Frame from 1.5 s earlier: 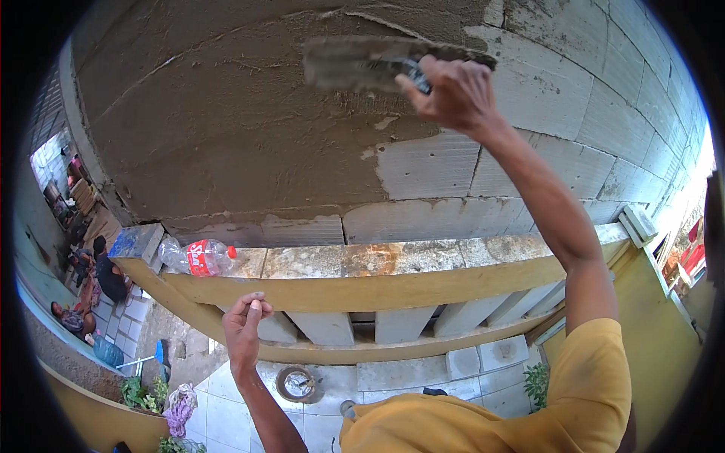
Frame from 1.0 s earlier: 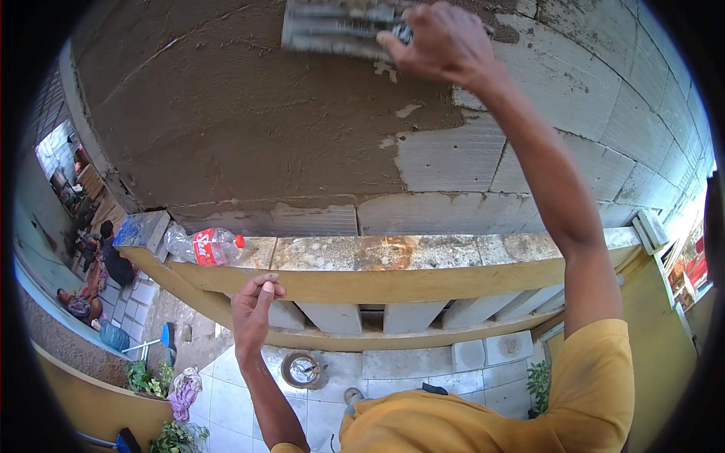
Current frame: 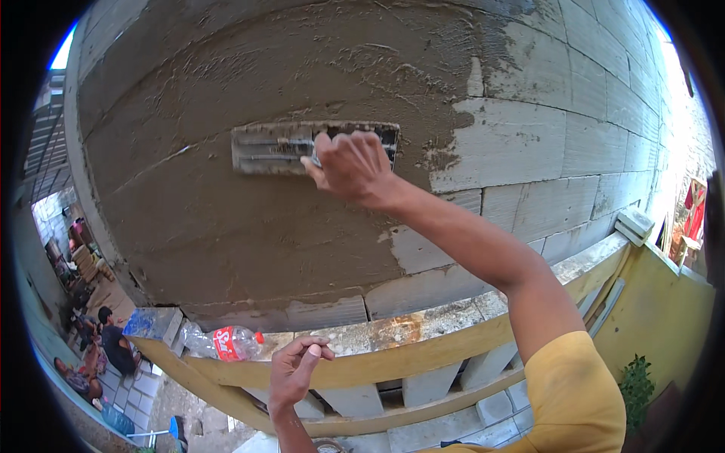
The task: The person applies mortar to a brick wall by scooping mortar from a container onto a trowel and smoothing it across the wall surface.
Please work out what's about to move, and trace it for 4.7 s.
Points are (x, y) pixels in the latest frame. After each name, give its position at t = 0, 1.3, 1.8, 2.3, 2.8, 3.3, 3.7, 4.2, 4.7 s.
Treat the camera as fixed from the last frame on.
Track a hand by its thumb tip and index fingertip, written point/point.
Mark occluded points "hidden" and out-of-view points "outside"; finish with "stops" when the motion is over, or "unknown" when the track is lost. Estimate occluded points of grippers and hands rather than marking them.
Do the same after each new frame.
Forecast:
rectangular steel plastering trowel: (315, 148) (489, 123) (511, 223) (395, 450) outside outside outside outside (364, 451)
left hand: (312, 346)/(320, 340) (324, 400)/(326, 403) outside outside outside outside outside outside outside/(370, 450)
right hand: (310, 158)/(336, 158) (501, 132)/(513, 143) (513, 238)/(527, 241) outside outside outside outside outside outside

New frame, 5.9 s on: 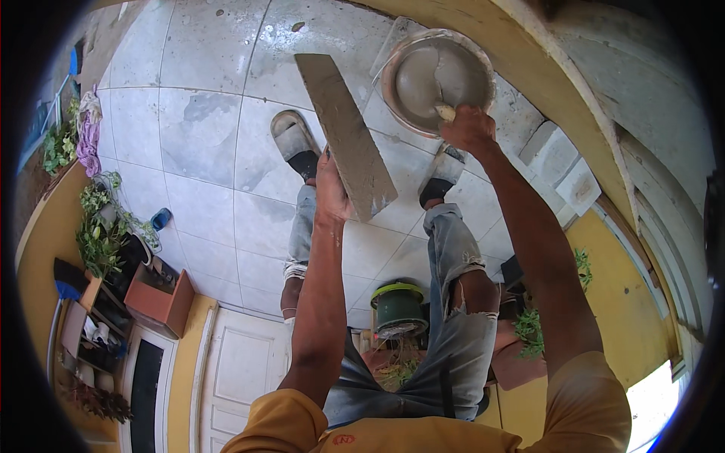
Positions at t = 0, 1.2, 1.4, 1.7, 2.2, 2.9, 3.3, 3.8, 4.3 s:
rectangular steel plastering trowel: (346, 136) (449, 123) (447, 126) (436, 128) (443, 133) (416, 129) (464, 191) hidden hidden
small wooden-handled scooping trowel: (449, 93) (484, 176) (493, 187) (534, 159) (490, 127) (486, 113) (510, 125) stops
left hand: (343, 142)/(355, 133) (435, 130)/(458, 119) (429, 136)/(451, 123) (408, 144)/(429, 130) (417, 154)/(432, 138) (397, 154)/(416, 136) (430, 260)/(460, 225) unknown
right hand: (450, 120)/(461, 113) (465, 246)/(483, 228) (477, 254)/(491, 234) (514, 236)/(512, 227) (487, 176)/(501, 160) (513, 137)/(516, 126) (521, 209)/(523, 192) unknown

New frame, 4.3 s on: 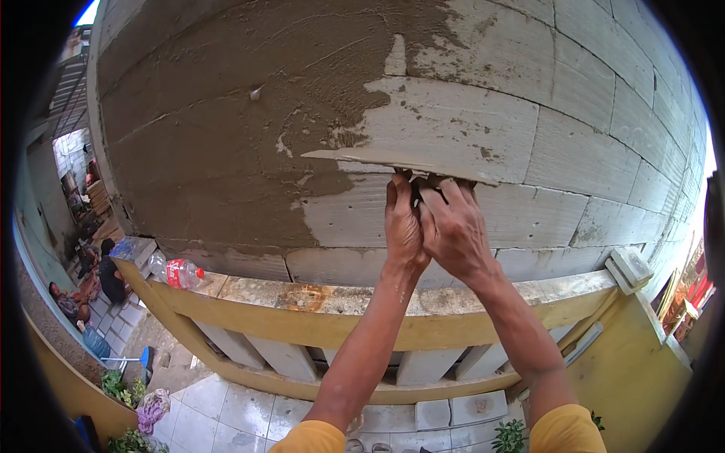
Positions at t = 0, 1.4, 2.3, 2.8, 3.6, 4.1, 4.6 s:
rectangular steel plastering trowel: (402, 166) (395, 99) (300, 120) (311, 76) (329, 85) (351, 127) (346, 144)
left hand: (395, 174)/(414, 162) (294, 385)/(299, 382) (284, 387)/(290, 385) (278, 397)/(283, 394) (255, 403)/(261, 402) (248, 402)/(254, 401) (260, 406)/(265, 405)
right hand: (428, 209)/(427, 189) (400, 108)/(420, 111) (302, 125)/(318, 121) (293, 72)/(312, 67) (303, 75)/(323, 71) (338, 135)/(355, 143) (330, 148)/(349, 156)

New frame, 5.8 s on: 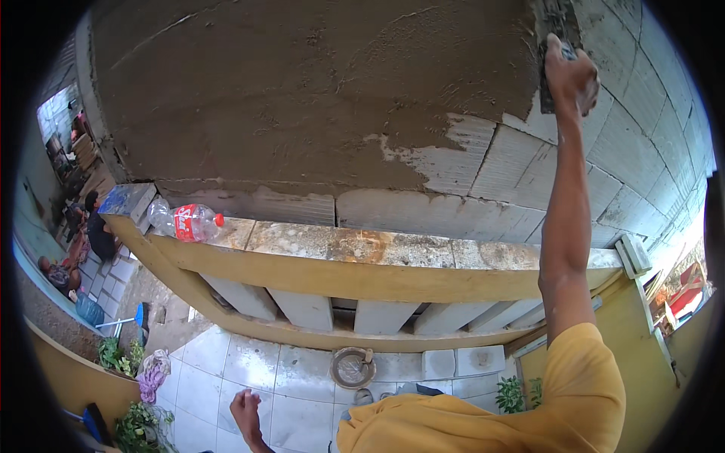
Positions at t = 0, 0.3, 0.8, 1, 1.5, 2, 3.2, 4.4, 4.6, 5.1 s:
rectangular steel plastering trowel: (558, 48) (361, 131) (539, 4) (471, 20) (494, 70) (568, 16) (356, 23) outside outside outside
left hand: (249, 387)/(253, 386) (239, 353)/(244, 350) (240, 390)/(246, 389) (267, 412)/(267, 407) (228, 373)/(231, 371) (208, 283)/(213, 275) (215, 338)/(218, 331) (264, 434)/(266, 434) (260, 444)/(262, 446) (207, 347)/(214, 349)
right hand: (532, 34)/(544, 54) (363, 139)/(381, 136) outside/(547, 17) (493, 27)/(511, 41) (500, 88)/(517, 103) (571, 6)/(578, 17) (361, 32)/(381, 29) outside outside outside

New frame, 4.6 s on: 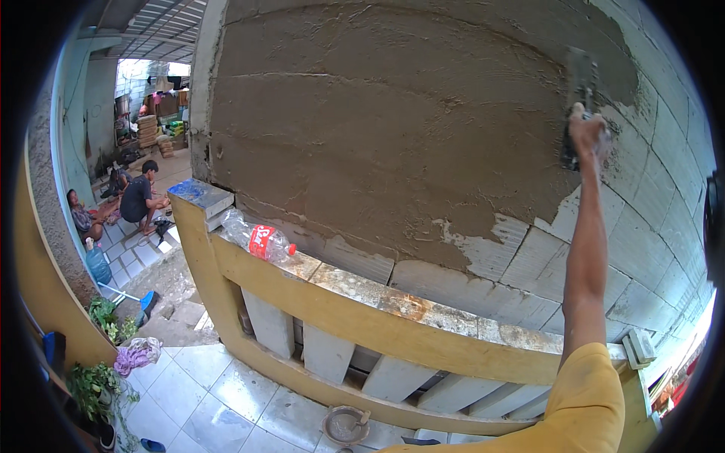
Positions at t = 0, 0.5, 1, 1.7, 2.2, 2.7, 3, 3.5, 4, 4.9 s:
rectangular steel plastering trowel: (582, 108) (542, 81) (640, 195) (365, 436) (306, 442) (301, 441) (315, 434) (310, 431) (330, 434) (349, 437)
small wooden-handled scooping trowel: (359, 424) (359, 424) (359, 424) (359, 424) (356, 421) (357, 426) (356, 431) (346, 437) (356, 432) (359, 424)
left hand: outside (231, 350)/(236, 354) outside (374, 445)/(380, 451) (297, 441)/(300, 446) (295, 449)/(300, 445) (307, 438)/(312, 437) (305, 435)/(309, 434) (330, 441)/(332, 439) (343, 444)/(349, 441)
right hand: (568, 99)/(580, 115) (538, 84)/(548, 98) (637, 184)/(641, 200) (377, 451)/(383, 444) (363, 427)/(362, 423) (370, 430)/(372, 429) (363, 435)/(368, 435) (358, 444)/(363, 448) (366, 450)/(368, 451) (362, 443)/(366, 442)

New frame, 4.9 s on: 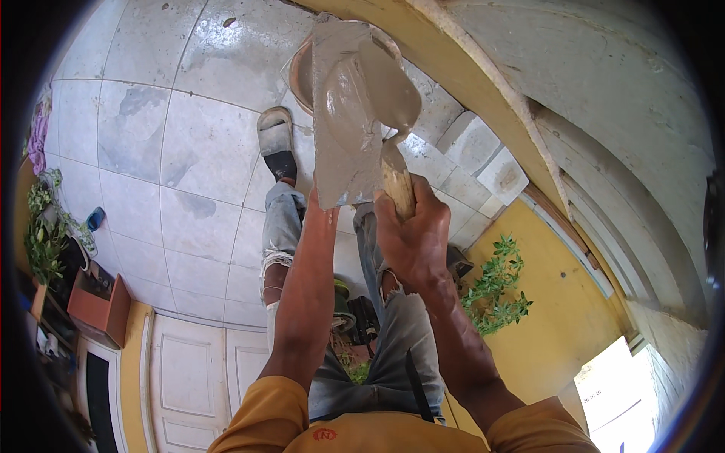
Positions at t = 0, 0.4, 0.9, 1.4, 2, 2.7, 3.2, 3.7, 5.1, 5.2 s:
rectangular steel plastering trowel: (346, 113) (326, 118) (344, 146) (639, 408) hidden hidden hidden hidden hidden hidden
small wooden-handled scooping trowel: (392, 119) (405, 95) (405, 121) stops
left hand: (325, 137)/(342, 122) (310, 130)/(328, 117) (312, 194)/(334, 178) (495, 375)/(524, 328) unknown
right hand: (382, 189)/(390, 178) (412, 139)/(416, 145) (419, 186)/(423, 165) unknown

